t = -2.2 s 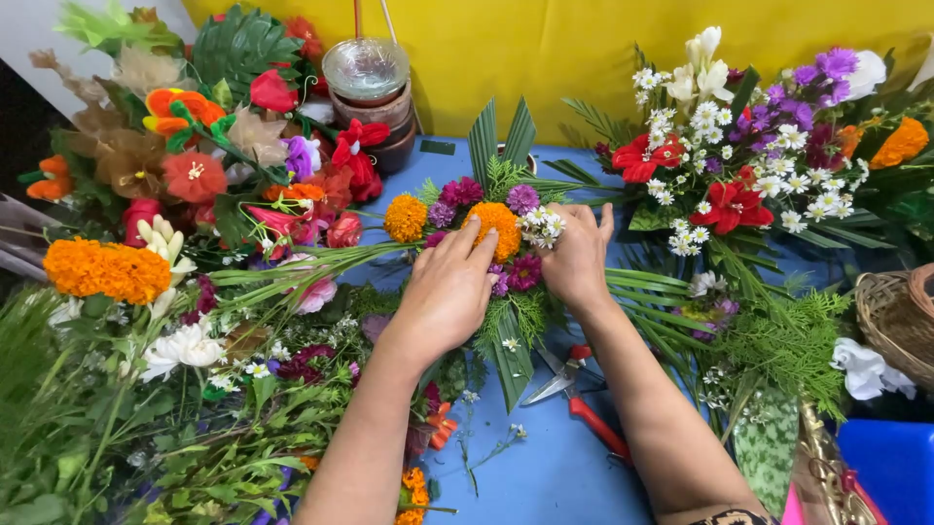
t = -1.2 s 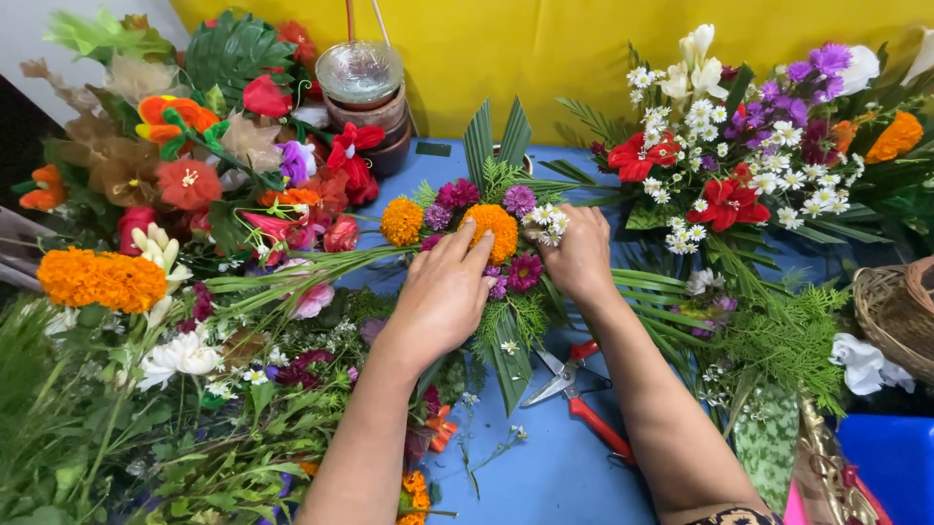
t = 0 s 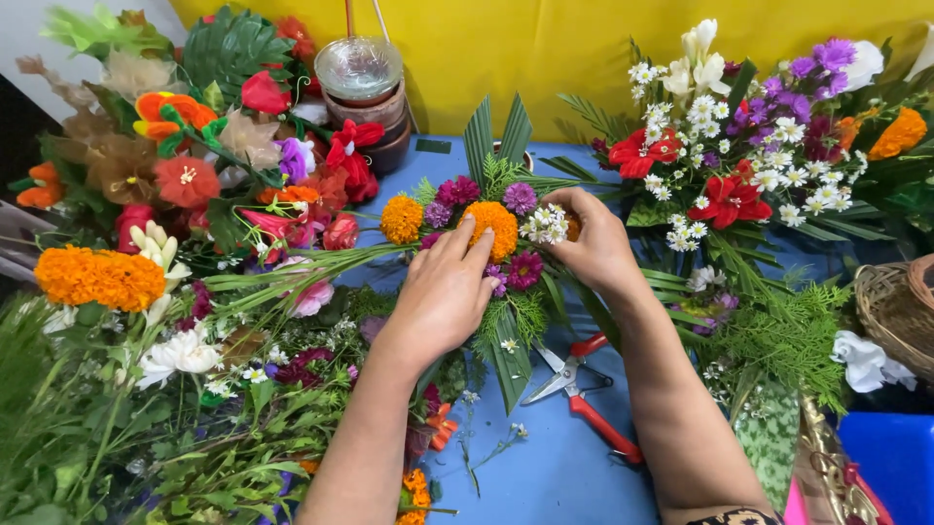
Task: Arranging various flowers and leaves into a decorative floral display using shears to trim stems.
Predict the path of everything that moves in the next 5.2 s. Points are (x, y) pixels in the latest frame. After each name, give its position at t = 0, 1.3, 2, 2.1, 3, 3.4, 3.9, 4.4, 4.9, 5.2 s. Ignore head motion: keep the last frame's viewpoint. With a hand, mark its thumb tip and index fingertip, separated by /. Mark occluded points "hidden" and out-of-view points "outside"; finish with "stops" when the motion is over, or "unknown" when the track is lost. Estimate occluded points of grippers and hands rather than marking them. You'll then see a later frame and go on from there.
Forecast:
sprig of small white daisies: (546, 225) (560, 208) (562, 207) (559, 209) (552, 218) (548, 222) (549, 227) (551, 235) (549, 228) (535, 219)
right hand: (537, 243)/(544, 199) (532, 223)/(541, 218) (536, 224)/(545, 221) (533, 226)/(545, 222) (518, 232)/(539, 219) (527, 236)/(542, 218) (525, 242)/(526, 212) (574, 225)/(567, 190) (541, 243)/(546, 218) (537, 221)/(540, 209)

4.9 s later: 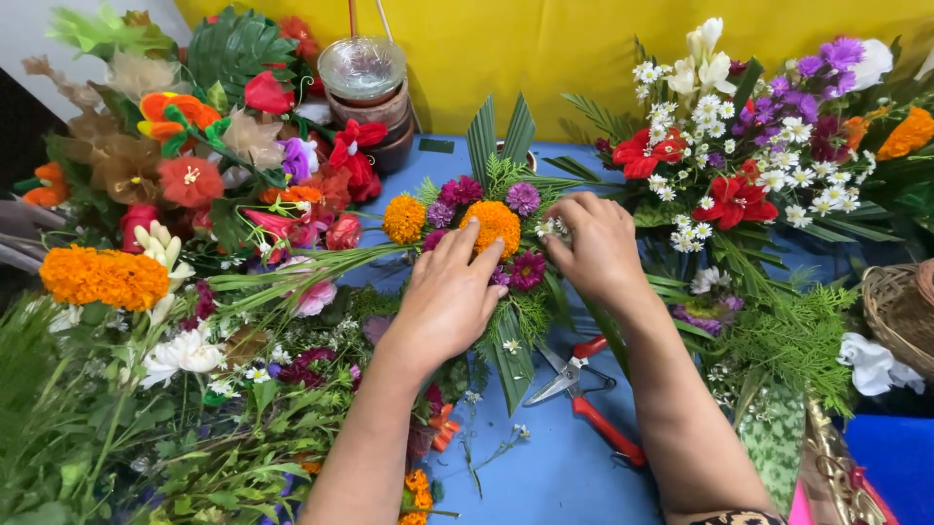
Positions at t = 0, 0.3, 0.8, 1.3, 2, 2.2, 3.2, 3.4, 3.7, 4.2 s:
sprig of small white daisies: (552, 229) (538, 219) (542, 231) (538, 235) (534, 234) (536, 230) (563, 214) stops
right hand: (544, 244)/(549, 219) (539, 221)/(543, 210) (548, 238)/(548, 224) (547, 241)/(540, 224) (546, 242)/(541, 226) (544, 242)/(544, 227) (568, 225)/(570, 209) (562, 230)/(564, 213) (562, 230)/(565, 210) (575, 232)/(562, 208)

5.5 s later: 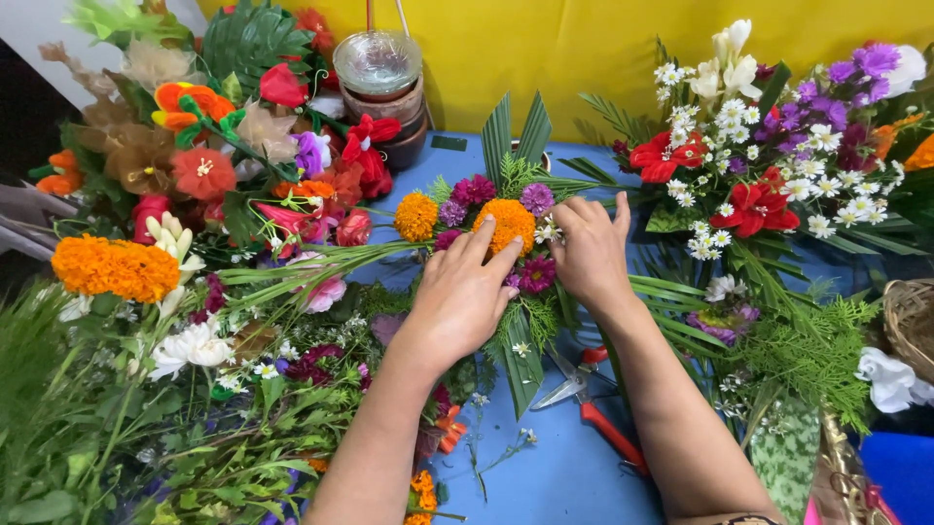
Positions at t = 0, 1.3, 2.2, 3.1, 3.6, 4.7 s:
red-handled shears: (579, 386) (579, 386) (579, 386) (579, 386) (579, 386) (575, 424)
right hand: (554, 242)/(547, 224) (555, 259)/(547, 207) (593, 224)/(582, 213) (580, 227)/(569, 208) (549, 429)/(557, 409) (582, 472)/(581, 377)

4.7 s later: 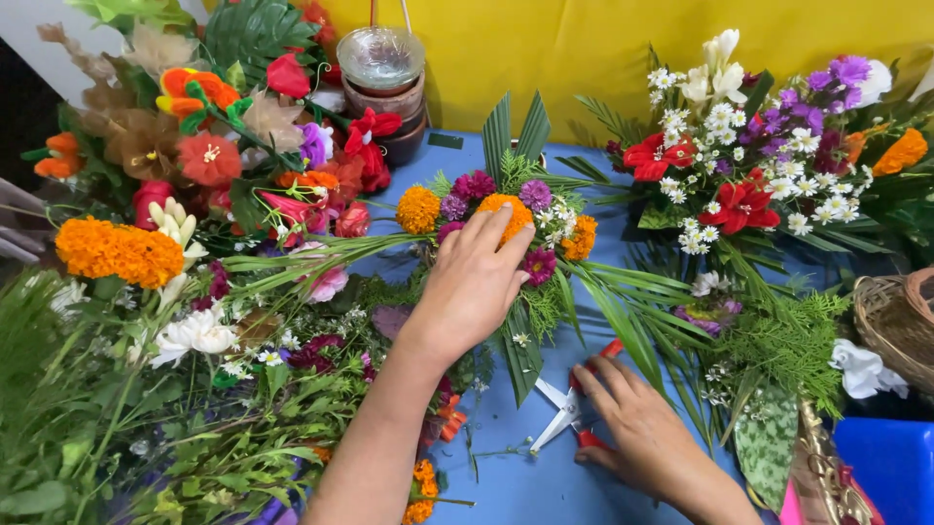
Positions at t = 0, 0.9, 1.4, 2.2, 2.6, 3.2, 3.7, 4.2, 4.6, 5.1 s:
red-handled shears: (572, 411) (635, 423) (652, 321) (616, 264) (612, 259) (608, 258) (608, 257) (636, 284) (576, 458) (548, 428)
left hand: (521, 274)/(528, 228) (515, 282)/(521, 236) stops
right hand: (577, 459)/(577, 367) (653, 448)/(604, 414) (634, 350)/(640, 308) (620, 302)/(631, 251) (616, 297)/(623, 248) (610, 297)/(618, 249) (611, 296)/(615, 251) (636, 317)/(643, 269) (595, 489)/(583, 450) (533, 491)/(534, 401)

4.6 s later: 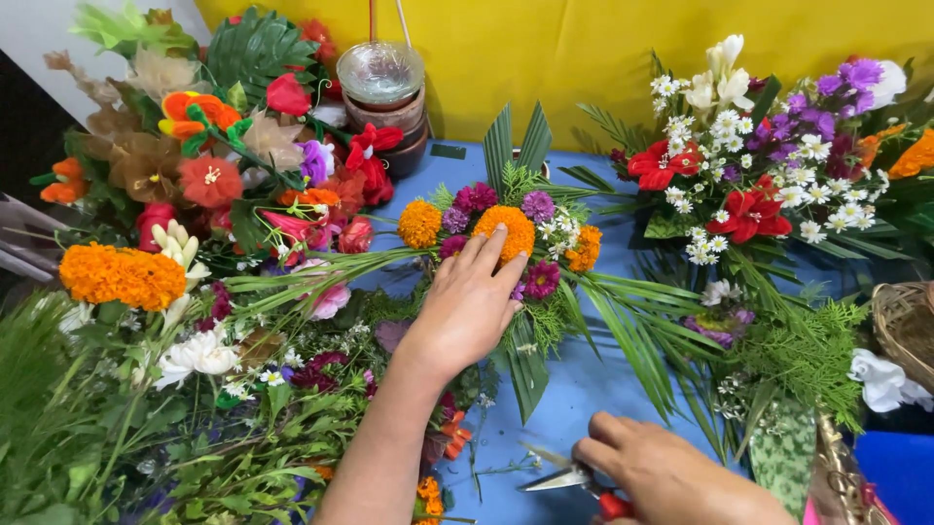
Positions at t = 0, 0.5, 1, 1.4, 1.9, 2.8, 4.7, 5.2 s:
red-handled shears: (582, 477) (553, 444) stops
left hand: (513, 302)/(521, 253) (515, 303)/(521, 253) (513, 306)/(522, 260) (511, 305)/(521, 258) (514, 304)/(521, 257) (514, 306)/(521, 259) (334, 304)/(333, 251) (285, 329)/(271, 322)
right hand: (602, 509)/(589, 468) (540, 509)/(539, 417) (621, 307)/(614, 291) (586, 235)/(582, 225) (577, 230)/(579, 229) (569, 233)/(577, 231) unknown

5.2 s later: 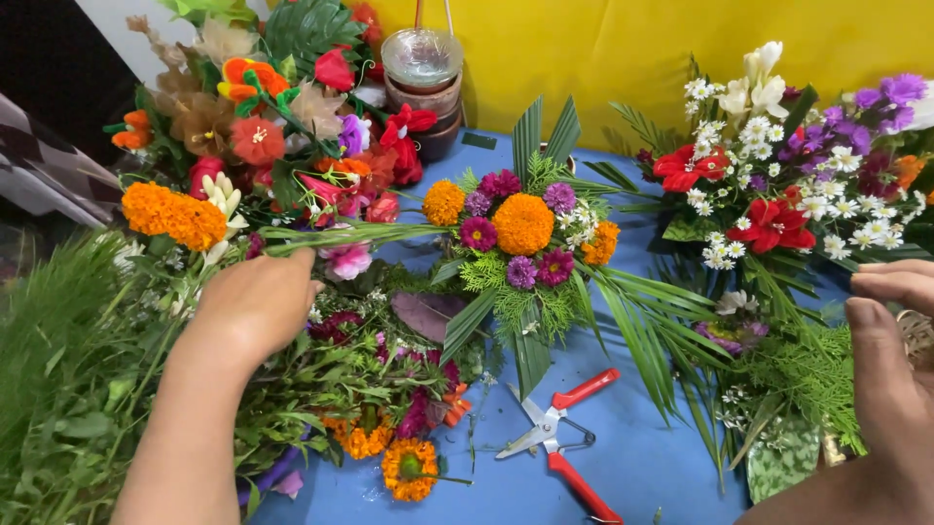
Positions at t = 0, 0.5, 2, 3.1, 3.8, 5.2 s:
brown fabric flower: (292, 295) (292, 295) (292, 295) (292, 295) (292, 295) (339, 296)
left hand: (310, 285)/(298, 278) (299, 309)/(322, 302) (338, 345)/(350, 350) (267, 297)/(284, 299) (295, 262)/(313, 265) (318, 292)/(325, 284)
right hand: (859, 293)/(858, 277) (851, 297)/(848, 280) (788, 301)/(791, 276) (765, 303)/(768, 278) stops

